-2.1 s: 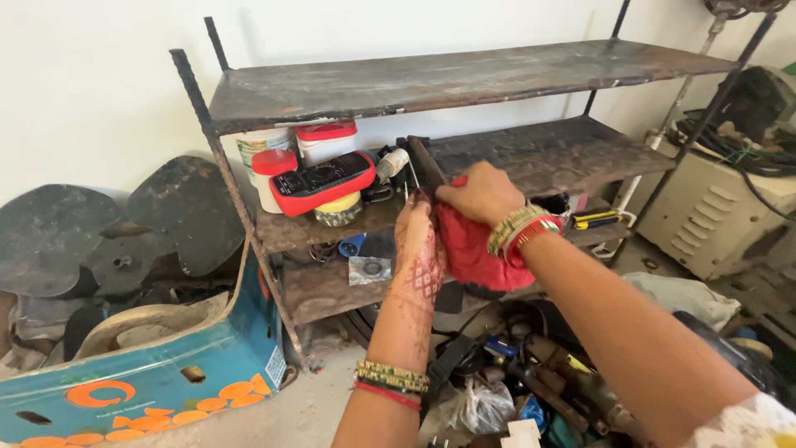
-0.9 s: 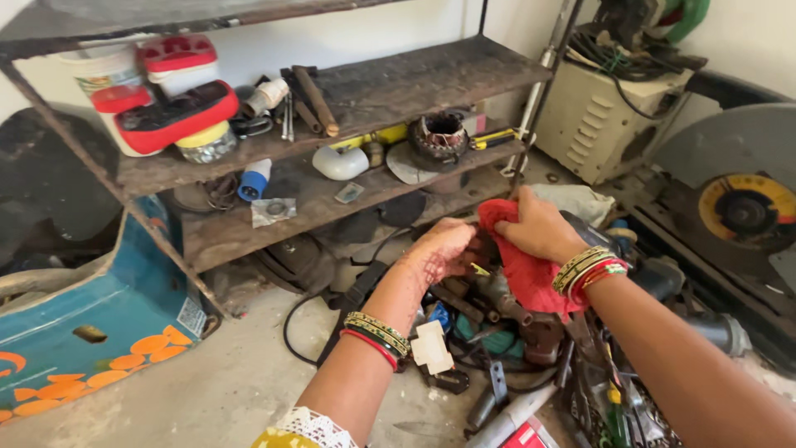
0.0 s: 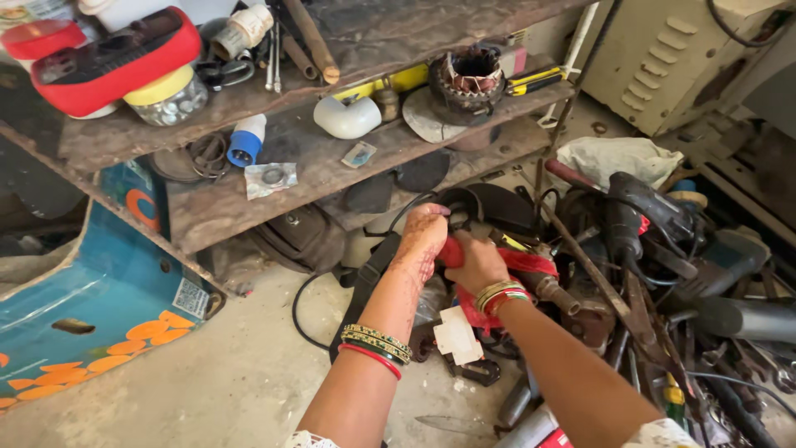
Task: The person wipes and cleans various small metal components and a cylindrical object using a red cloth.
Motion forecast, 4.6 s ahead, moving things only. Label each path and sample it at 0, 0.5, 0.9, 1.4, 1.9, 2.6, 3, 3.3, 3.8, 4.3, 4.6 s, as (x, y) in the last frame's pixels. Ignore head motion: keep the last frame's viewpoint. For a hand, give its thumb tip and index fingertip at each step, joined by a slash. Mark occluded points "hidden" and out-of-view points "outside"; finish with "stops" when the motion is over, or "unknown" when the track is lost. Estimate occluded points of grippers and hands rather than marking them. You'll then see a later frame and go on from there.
red cloth: (498, 276) (477, 250) (493, 262) (495, 301) (439, 356) (440, 283) (429, 220) (469, 298) (464, 288) (464, 283) (410, 190)
small black round component: hidden (434, 213) (456, 205) (417, 178) (376, 148) (392, 176) (400, 191) (408, 204) (388, 170) (379, 185) (342, 83)
left hand: (437, 219)/(450, 214) (427, 173)/(441, 179) (446, 143)/(461, 125) (425, 132)/(451, 130) (341, 116)/(392, 119) (383, 166)/(418, 141) (410, 154)/(438, 153) (387, 161)/(426, 158) (343, 146)/(392, 129) (381, 147)/(393, 141) (313, 67)/(342, 58)
right hand: (449, 275)/(453, 235) (453, 206)/(445, 185) (466, 172)/(474, 121) (482, 165)/(472, 153) (414, 259)/(434, 223) (425, 222)/(445, 167) (432, 265)/(432, 178) (417, 259)/(470, 159) (388, 244)/(409, 176) (416, 193)/(399, 138) (345, 112)/(366, 67)

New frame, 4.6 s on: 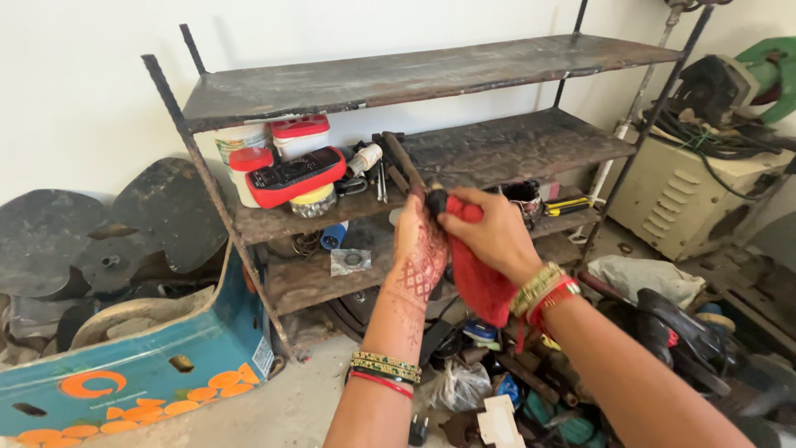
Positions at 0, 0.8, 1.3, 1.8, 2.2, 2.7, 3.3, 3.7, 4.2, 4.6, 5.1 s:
red cloth: (479, 271) (457, 198) (544, 263) (576, 338) (551, 376) (521, 371) (479, 265) (448, 225) (460, 221) (531, 317) (571, 367)
small black round component: (437, 202) (432, 164) hidden hidden hidden hidden hidden hidden hidden hidden hidden
black cylindrical chuck: hidden hidden hidden hidden hidden (494, 307) (458, 202) (422, 157) stops
left hand: (418, 191)/(436, 187) (411, 197)/(425, 187) (486, 249)/(495, 242) (496, 288)/(505, 286) (488, 300)/(501, 300) (483, 294)/(489, 300) (426, 205)/(415, 191) (387, 195)/(389, 182) (416, 215)/(419, 204) (510, 266)/(528, 272) (552, 309)/(550, 312)
right hand: (444, 221)/(455, 195) (454, 169)/(475, 151) (554, 237)/(558, 218) (566, 300)/(564, 284) (503, 373)/(507, 356) (489, 322)/(497, 304) (451, 214)/(470, 193) (417, 172)/(435, 159) (449, 162)/(474, 168) (520, 274)/(527, 249) (558, 340)/(565, 317)

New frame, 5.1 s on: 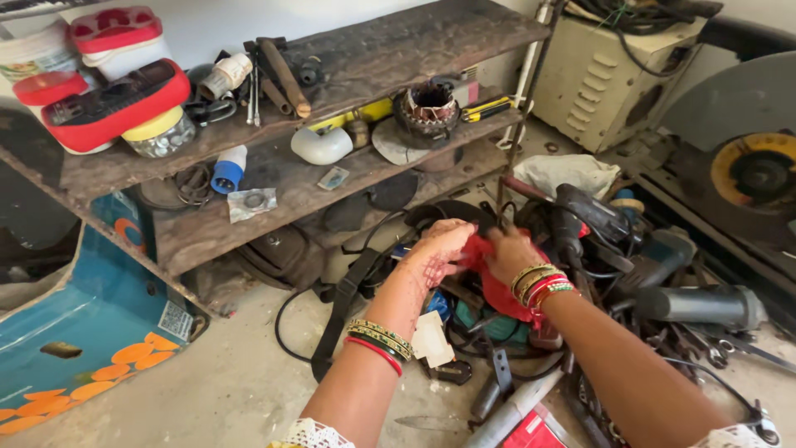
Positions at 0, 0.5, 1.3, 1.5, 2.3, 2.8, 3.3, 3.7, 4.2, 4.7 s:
red cloth: (500, 280) (499, 279) (459, 206) (375, 272) (387, 267) (448, 266) (456, 244) (443, 250) (445, 256) (407, 248)
metal elbow pipe fitting: hidden (503, 251) (419, 269) (415, 281) (400, 329) (402, 316) (404, 303) (409, 310) (398, 322) (396, 287)
left hand: (474, 226)/(474, 230) (449, 236)/(448, 235) (386, 197)/(423, 202) (365, 212)/(411, 210) (382, 215)/(421, 220) (408, 225)/(456, 261) (426, 237)/(461, 288) (424, 234)/(449, 274) (425, 243)/(447, 286) (384, 191)/(416, 195)
right hand: (487, 256)/(492, 232) (478, 274)/(484, 245) (468, 161)/(478, 164) (394, 272)/(375, 251) (372, 255)/(375, 231) (422, 251)/(421, 241) (442, 219)/(450, 198) (439, 213)/(442, 191) (433, 214)/(434, 197) (414, 206)/(413, 168)

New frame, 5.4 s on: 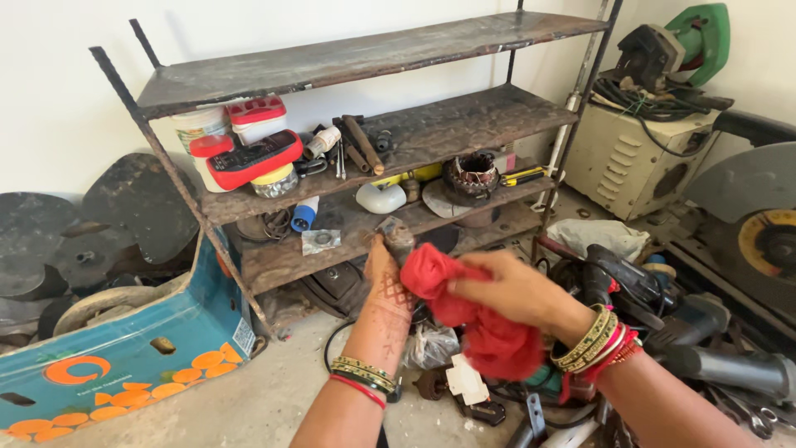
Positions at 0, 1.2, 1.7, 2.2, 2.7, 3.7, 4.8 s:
red cloth: (470, 309) (438, 263) (482, 258) (486, 273) (470, 275) (405, 126) (486, 244)
metal elbow pipe fitting: (399, 243) (385, 255) (433, 270) (451, 248) (426, 262) hidden (397, 129)
left hand: (402, 221)/(412, 220) (424, 226)/(437, 230) (403, 221)/(421, 221) (456, 237)/(448, 236) (410, 228)/(415, 241) (359, 151)/(385, 147) (467, 246)/(477, 253)
right hand: (450, 291)/(443, 287) (461, 305)/(466, 295) (473, 263)/(464, 265) (475, 251)/(461, 253) (494, 292)/(473, 252) (405, 137)/(420, 121) (496, 237)/(498, 240)

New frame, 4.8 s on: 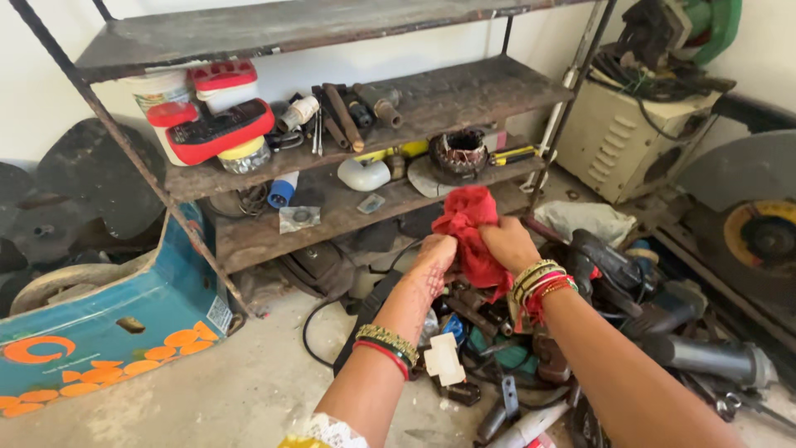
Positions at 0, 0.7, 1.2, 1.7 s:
red cloth: (473, 234) (483, 309) (491, 248) (487, 211)
left hand: (453, 235)/(463, 242) (464, 277)/(465, 286) (461, 233)/(484, 239) (425, 220)/(461, 208)
right hand: (484, 227)/(485, 230) (478, 315)/(478, 301) (489, 260)/(479, 245) (488, 219)/(484, 189)

